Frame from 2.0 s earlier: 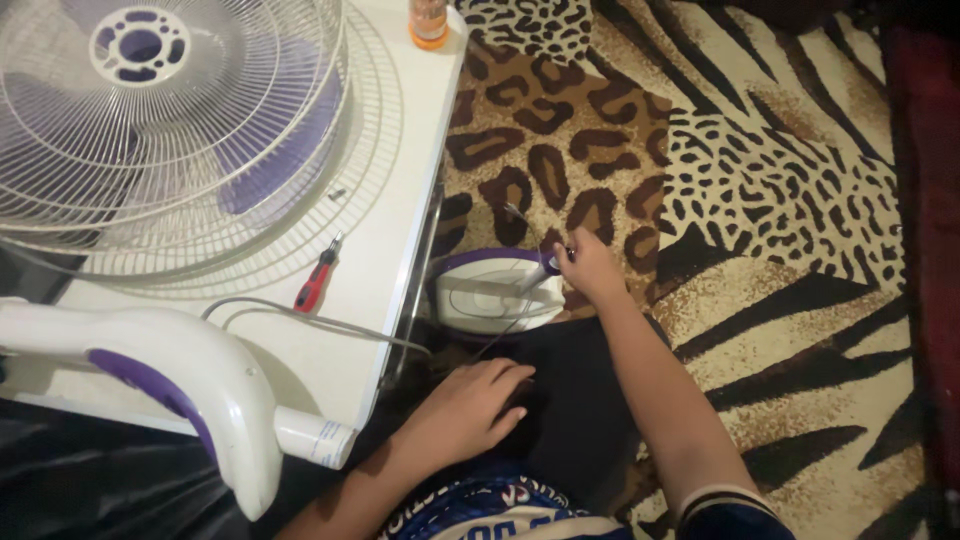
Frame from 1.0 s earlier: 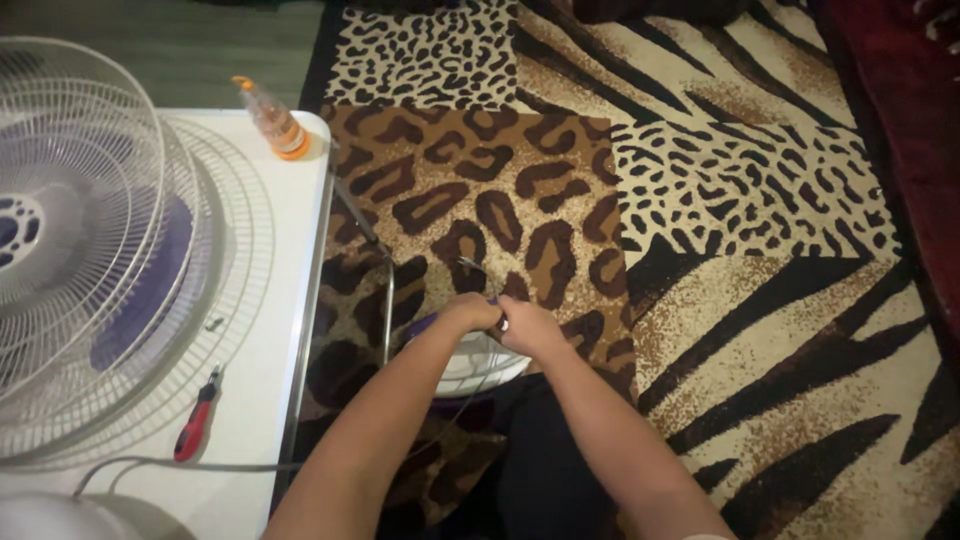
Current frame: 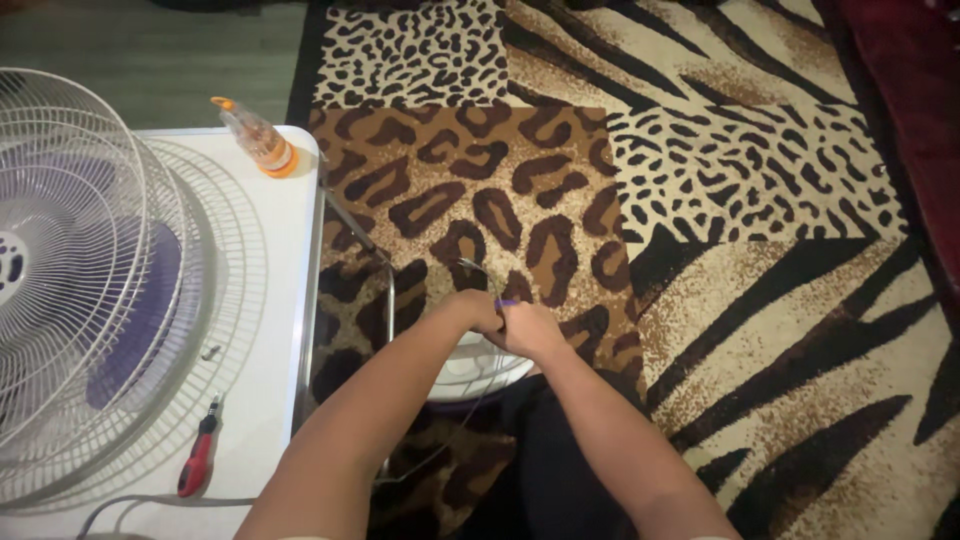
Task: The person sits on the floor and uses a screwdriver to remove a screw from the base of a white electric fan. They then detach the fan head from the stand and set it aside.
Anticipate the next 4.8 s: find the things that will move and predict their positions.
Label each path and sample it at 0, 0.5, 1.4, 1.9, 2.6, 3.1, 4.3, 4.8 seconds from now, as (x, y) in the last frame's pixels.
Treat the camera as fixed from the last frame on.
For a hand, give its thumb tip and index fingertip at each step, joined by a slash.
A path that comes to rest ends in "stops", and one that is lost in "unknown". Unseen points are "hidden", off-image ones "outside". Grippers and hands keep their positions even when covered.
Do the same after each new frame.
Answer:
left hand: (494, 324)/(481, 323) (488, 327)/(480, 324) (492, 321)/(482, 320) (494, 336)/(470, 321) (496, 328)/(479, 325) (492, 328)/(479, 322) (434, 325)/(423, 321) outside
right hand: (484, 330)/(499, 315) (485, 331)/(500, 327) (488, 330)/(499, 317) (498, 346)/(515, 325) (485, 334)/(501, 322) (490, 336)/(504, 328) (504, 333)/(527, 322) (493, 316)/(512, 296)

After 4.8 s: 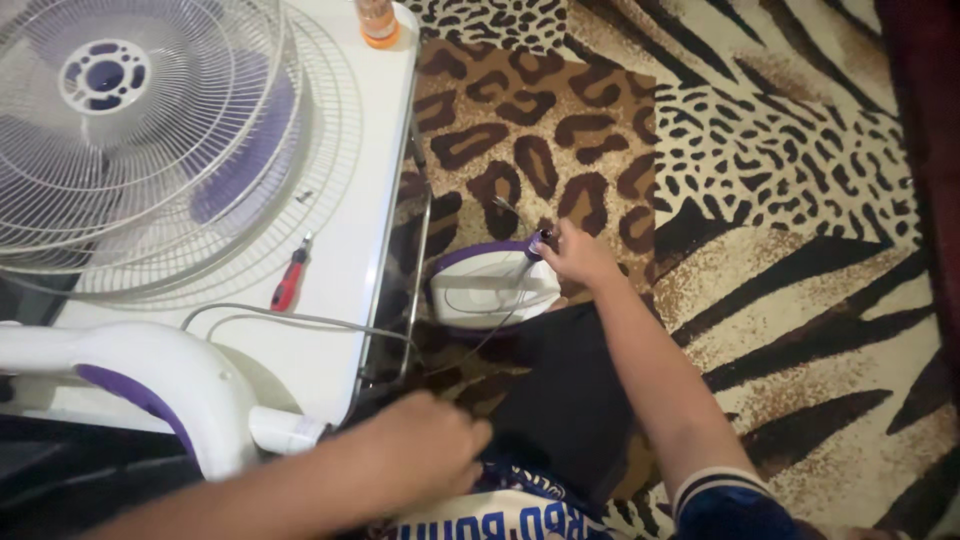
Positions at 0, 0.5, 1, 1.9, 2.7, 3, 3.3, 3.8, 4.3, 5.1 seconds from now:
white fan motor head with purple-paneled neck: (120, 368) (120, 368) (120, 368) (94, 379) (48, 380) (80, 366) (68, 322) (157, 228) (163, 232) (163, 261)
left hand: (469, 478)/(457, 450) (355, 516)/(342, 503) (99, 426)/(84, 423) (64, 367)/(99, 348) (34, 401)/(3, 375) (39, 410)/outside (70, 382)/(35, 354) (144, 316)/(37, 268) (194, 304)/(31, 258) (231, 323)/(178, 272)
right hand: (541, 251)/(559, 237) (537, 234)/(555, 241) (346, 347)/(343, 317) (285, 499)/(276, 443) (378, 430)/(357, 394) (418, 365)/(399, 357) (410, 356)/(388, 359) (429, 369)/(396, 351) (468, 378)/(454, 363) (481, 385)/(445, 353)

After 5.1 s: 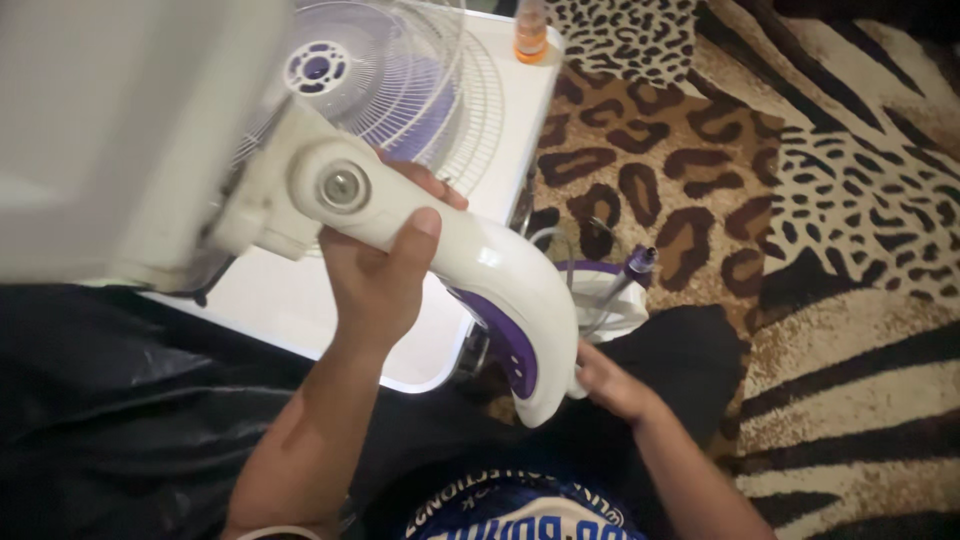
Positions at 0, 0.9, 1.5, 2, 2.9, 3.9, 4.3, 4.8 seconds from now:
white fan motor head with purple-paneled neck: (353, 195) (556, 39) (640, 112) (550, 113) (550, 132) (496, 155) (377, 203) (286, 256)
left hand: (433, 218)/(406, 171) (603, 62)/outside (685, 139)/(680, 89) (684, 142)/(672, 95) (672, 156)/(654, 115) (558, 153)/(533, 113) (364, 191)/(346, 150) (187, 250)/(187, 225)
right hand: (583, 371)/(551, 336) (804, 257)/(796, 253) (662, 253)/(666, 234) (620, 266)/(610, 255) (616, 292)/(612, 264) (606, 298)/(596, 274) (554, 320)/(551, 292) (526, 363)/(525, 330)

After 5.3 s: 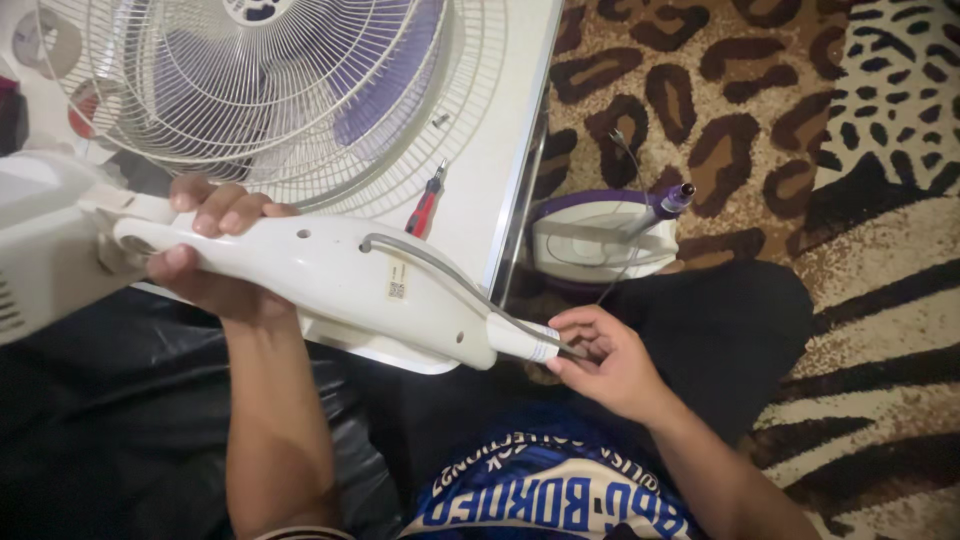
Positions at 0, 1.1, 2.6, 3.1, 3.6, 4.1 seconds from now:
white fan motor head with purple-paneled neck: (262, 252) (251, 254) (217, 268) (232, 260) (223, 258) (225, 270)
left hand: (183, 259)/(190, 231) (198, 255)/(210, 227) (186, 249)/(236, 208) (182, 232)/(232, 211) (197, 264)/(255, 226) (224, 299)/(270, 256)
right hand: (554, 366)/(554, 326) (550, 381)/(549, 343) (499, 402)/(487, 367) (507, 367)/(500, 335) (494, 394)/(483, 363) (493, 419)/(486, 384)

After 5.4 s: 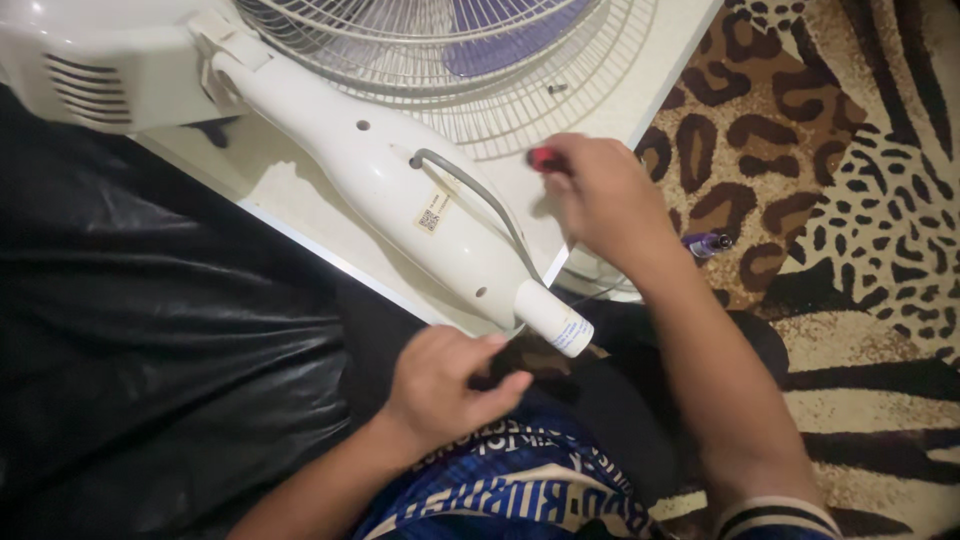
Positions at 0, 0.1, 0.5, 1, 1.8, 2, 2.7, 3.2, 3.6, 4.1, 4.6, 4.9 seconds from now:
red and black screwdriver: (547, 158) (584, 163) (637, 209) (627, 288) (625, 304) (623, 315) (628, 325) (647, 319) (650, 308) (600, 317) (613, 305) (640, 293)
left hand: (520, 370)/(491, 325) (544, 377)/(524, 322) (566, 369)/(539, 311) (575, 364)/(548, 296) (567, 365)/(545, 317) stops
right hand: (557, 182)/(552, 156) (585, 179)/(591, 147) (642, 214)/(650, 186) (620, 309)/(636, 262) (617, 324)/(635, 283) (610, 330)/(638, 291) (604, 338)/(635, 300) (635, 332)/(666, 295) (635, 324)/(661, 283) (584, 332)/(602, 291) (603, 322)/(599, 289) (634, 311)/(635, 277)

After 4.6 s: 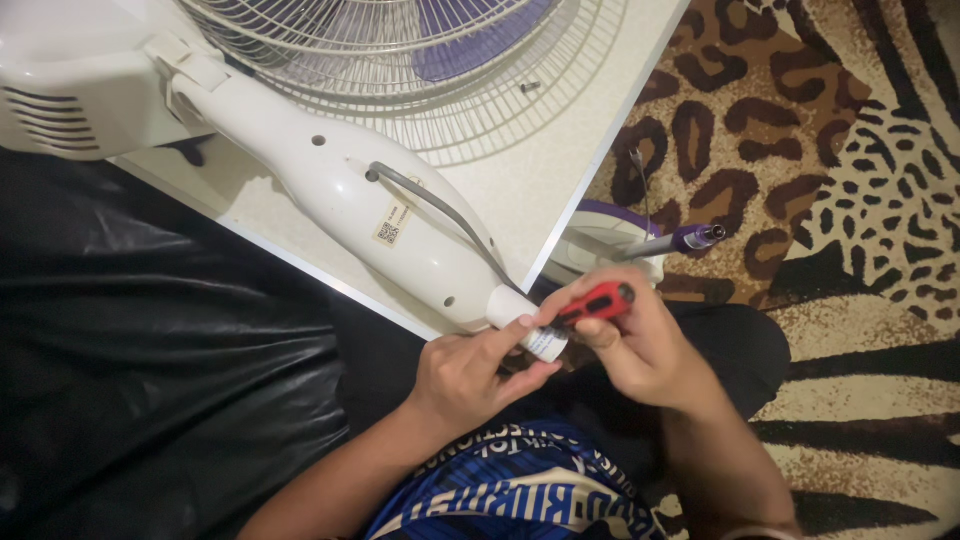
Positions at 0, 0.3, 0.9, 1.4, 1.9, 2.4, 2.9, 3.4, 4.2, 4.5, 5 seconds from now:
red and black screwdriver: (590, 306) (618, 291) (583, 316) (565, 331) (591, 294) (594, 288) (608, 297) (658, 257) (628, 267) (650, 285) (642, 313)
left hand: (552, 368)/(524, 317) (549, 364)/(523, 317) (546, 362)/(528, 312) (542, 362)/(517, 316) (544, 358)/(517, 308) (542, 359)/(519, 315) (542, 362)/(519, 311) (430, 327)/(397, 292) (236, 154)/(308, 89) (271, 119)/(301, 88) (254, 143)/(278, 100)
right hand: (582, 322)/(577, 289) (614, 310)/(615, 274) (570, 331)/(576, 301) (561, 345)/(550, 324) (582, 314)/(579, 283) (587, 301)/(578, 277) (592, 318)/(598, 283) (672, 255)/(657, 247) (643, 281)/(649, 276) (665, 284)/(654, 262) (634, 331)/(635, 313)

